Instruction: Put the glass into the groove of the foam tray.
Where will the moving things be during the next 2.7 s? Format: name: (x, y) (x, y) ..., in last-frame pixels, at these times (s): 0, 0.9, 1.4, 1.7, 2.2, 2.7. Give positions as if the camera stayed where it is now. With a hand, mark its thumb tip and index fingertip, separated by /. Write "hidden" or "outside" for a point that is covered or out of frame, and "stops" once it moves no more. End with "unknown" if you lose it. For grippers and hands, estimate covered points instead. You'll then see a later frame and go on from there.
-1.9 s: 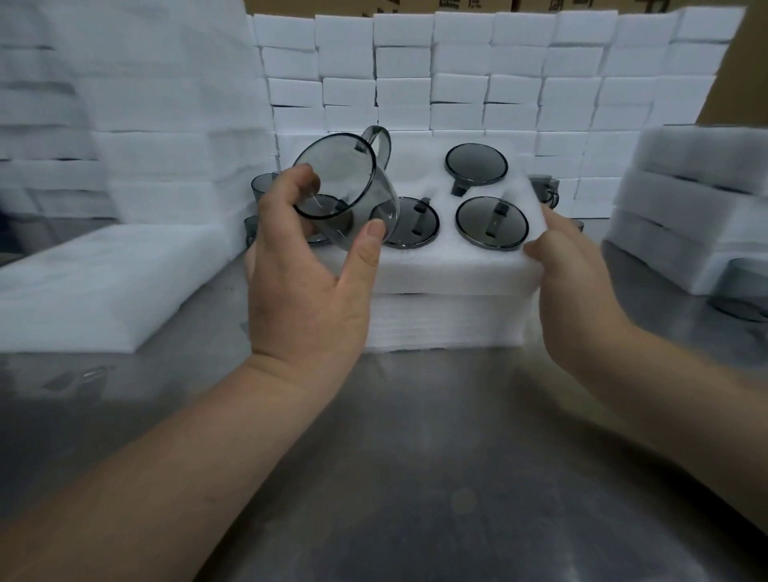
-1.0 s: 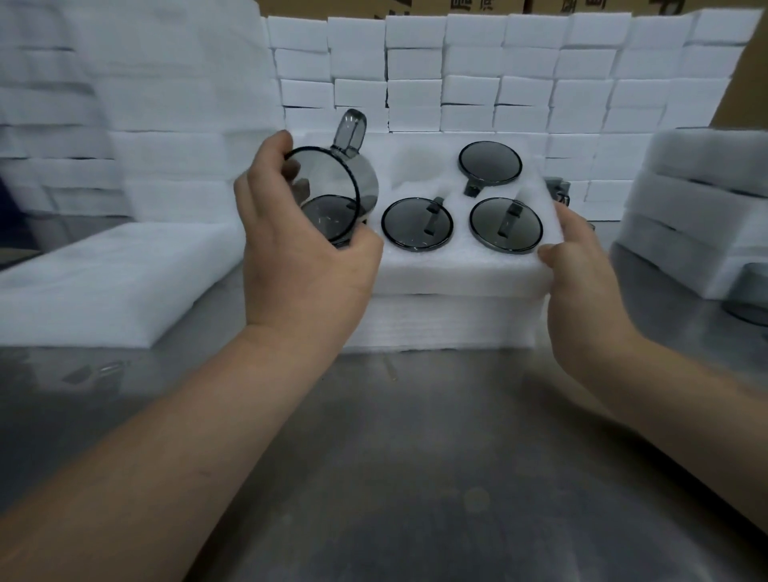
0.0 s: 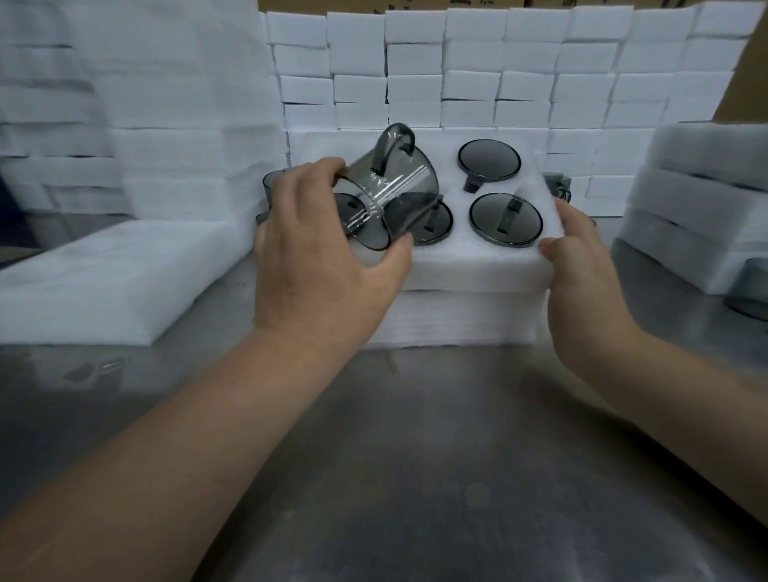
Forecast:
smoky glass mug: (386, 196) (288, 135) (371, 115) (393, 125) (406, 159) (410, 157)
left hand: (409, 237)/(343, 158) (213, 101)/(249, 102) (375, 88)/(335, 49) (399, 104)/(382, 50) (403, 150)/(437, 108) (433, 126)/(421, 105)
right hand: (535, 243)/(517, 194) (534, 228)/(501, 199) (534, 226)/(507, 199) (534, 226)/(511, 195) stops

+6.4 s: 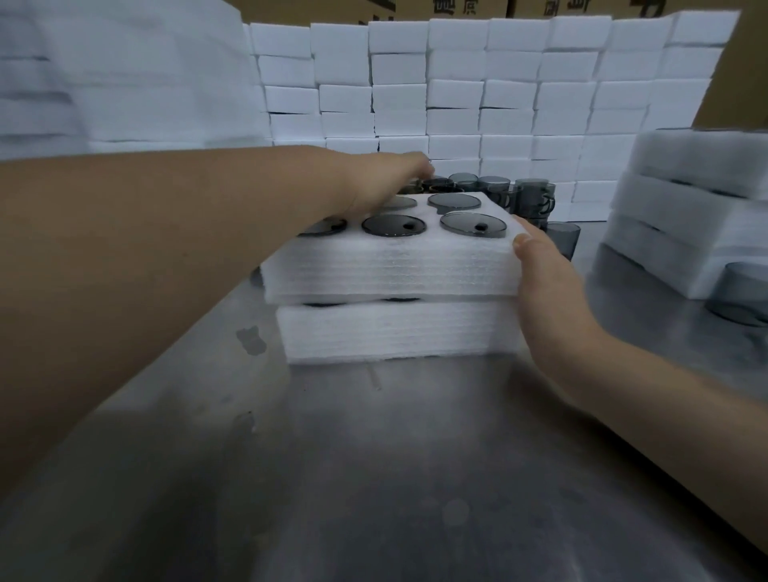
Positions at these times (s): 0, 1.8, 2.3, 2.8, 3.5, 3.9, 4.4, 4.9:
smoky glass mug: hidden hidden hidden (275, 194) (376, 188) (389, 278) (401, 303) (421, 286)
right hand: (524, 238)/(487, 206) (525, 241)/(496, 223) unknown

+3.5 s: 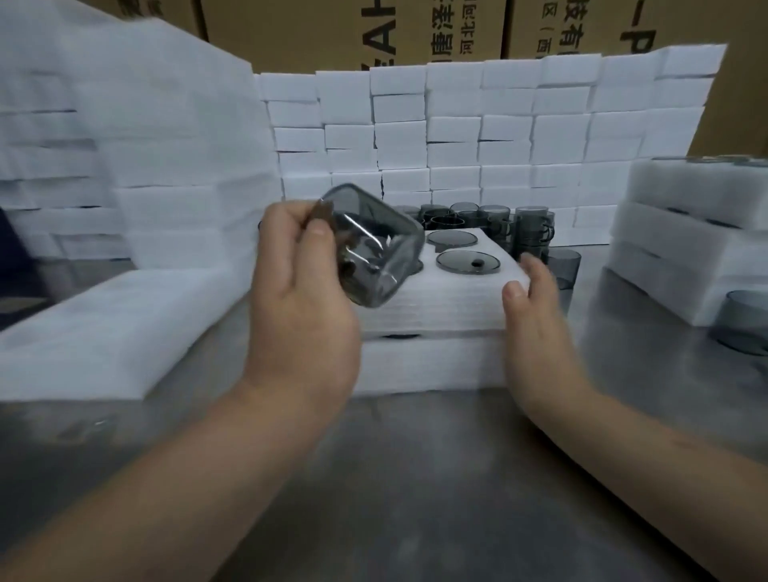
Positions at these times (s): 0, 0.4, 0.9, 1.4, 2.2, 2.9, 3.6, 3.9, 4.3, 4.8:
smoky glass mug: (370, 245) (383, 327) (396, 350) (414, 334) (401, 343) (379, 321) (394, 320) (401, 322) (411, 322) (399, 313)
left hand: (315, 221)/(345, 225) (356, 295)/(369, 266) (352, 313)/(364, 293) (349, 308)/(381, 276) (425, 366)/(403, 302) (314, 292)/(417, 321) (336, 291)/(447, 317) (347, 295)/(459, 320) (364, 304)/(477, 342) (351, 301)/(447, 319)
right hand: (507, 282)/(513, 243) (393, 382)/(410, 276) (381, 406)/(405, 275) (404, 371)/(448, 259) (404, 372)/(415, 279) (401, 365)/(427, 268) (401, 364)/(422, 263) (405, 363)/(425, 271) (417, 345)/(435, 269) (422, 352)/(427, 278)

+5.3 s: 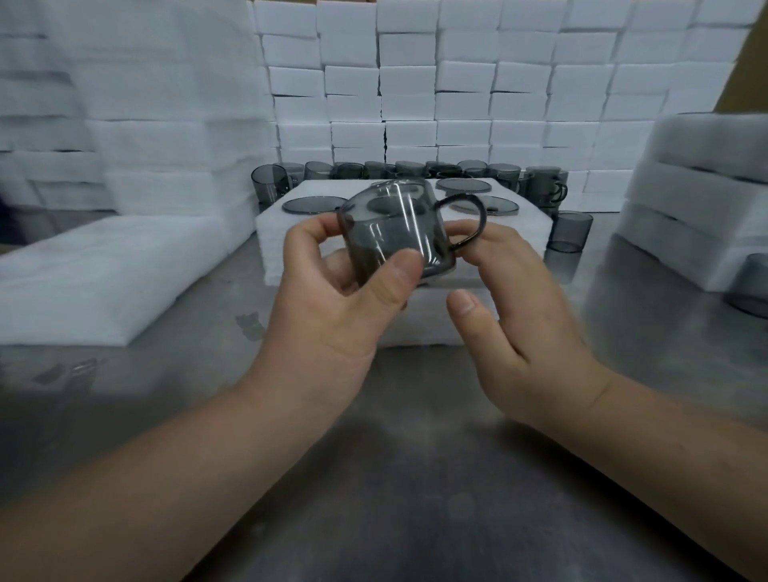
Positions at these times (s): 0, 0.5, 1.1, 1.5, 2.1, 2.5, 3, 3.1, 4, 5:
smoky glass mug: (396, 232) (387, 243) (378, 243) (317, 203) (247, 111) (322, 121) (335, 158) (335, 157) (344, 132) (327, 143)
left hand: (416, 261)/(367, 217) (459, 285)/(360, 192) (446, 295)/(379, 205) (367, 236)/(267, 138) (295, 134)/(204, 57) (340, 140)/(313, 67) (328, 183)/(362, 127) (331, 178)/(360, 119) (375, 125)/(337, 103) (326, 137)/(360, 99)
right hand: (448, 280)/(425, 233) (450, 284)/(436, 225) (440, 289)/(423, 217) (461, 255)/(486, 176) (448, 275)/(481, 213) (449, 273)/(478, 214) (448, 269)/(475, 213) (448, 270)/(475, 213) (450, 269)/(476, 214) (450, 274)/(484, 233)

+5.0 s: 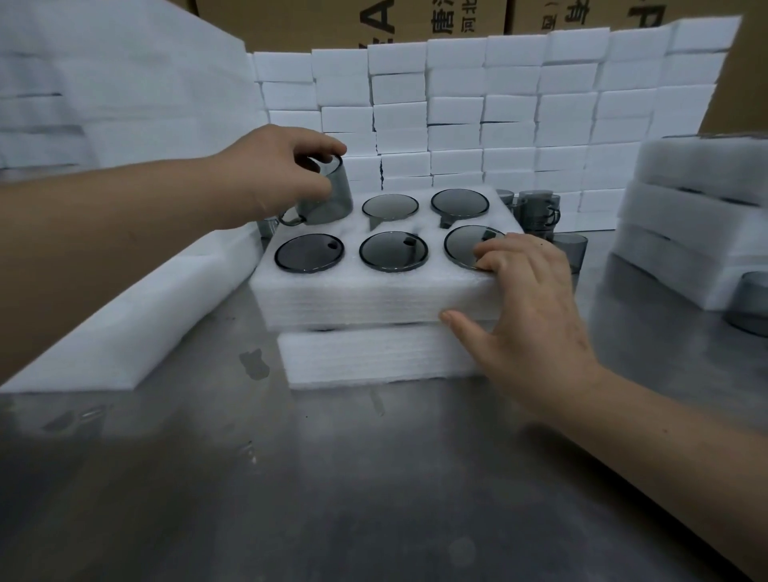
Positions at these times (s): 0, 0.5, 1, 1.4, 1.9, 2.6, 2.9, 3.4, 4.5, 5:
smoky glass mug: (322, 188) (329, 199) (336, 215) (339, 223) (336, 225) stops
left hand: (321, 182)/(352, 145) (341, 180)/(357, 172) (346, 187)/(345, 210) (352, 199)/(343, 216) (369, 214)/(339, 231) (304, 229)/(329, 245) (311, 258)/(334, 263) (291, 244)/(331, 248) (302, 253)/(342, 258) unknown
right hand: (445, 309)/(475, 268) (445, 309)/(473, 266) (444, 304)/(469, 253) (444, 304)/(470, 250) (449, 303)/(467, 246) (517, 255)/(523, 211) (519, 256)/(471, 254) (526, 239)/(477, 249) (539, 243)/(489, 246) unknown

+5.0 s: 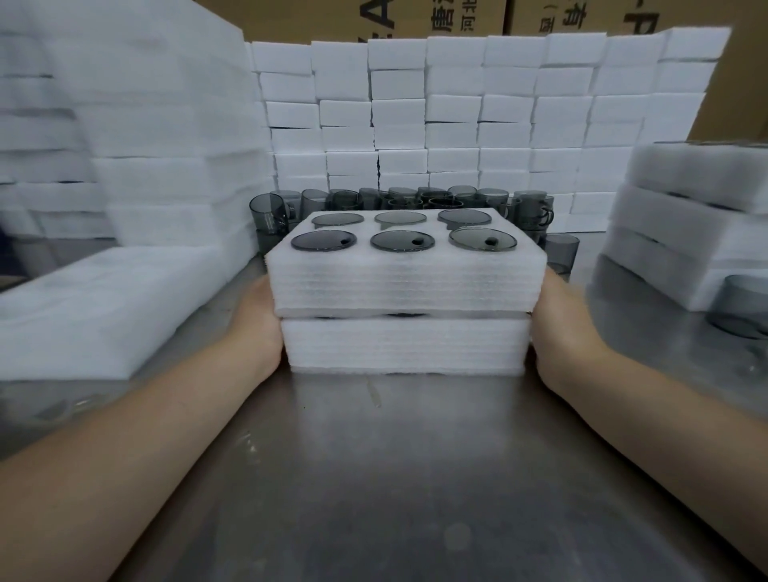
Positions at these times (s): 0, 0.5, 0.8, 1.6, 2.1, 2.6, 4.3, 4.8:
empty white foam tray: (112, 310) (112, 310) (112, 310) (188, 129) (360, 129) (290, 117) (416, 284) hidden

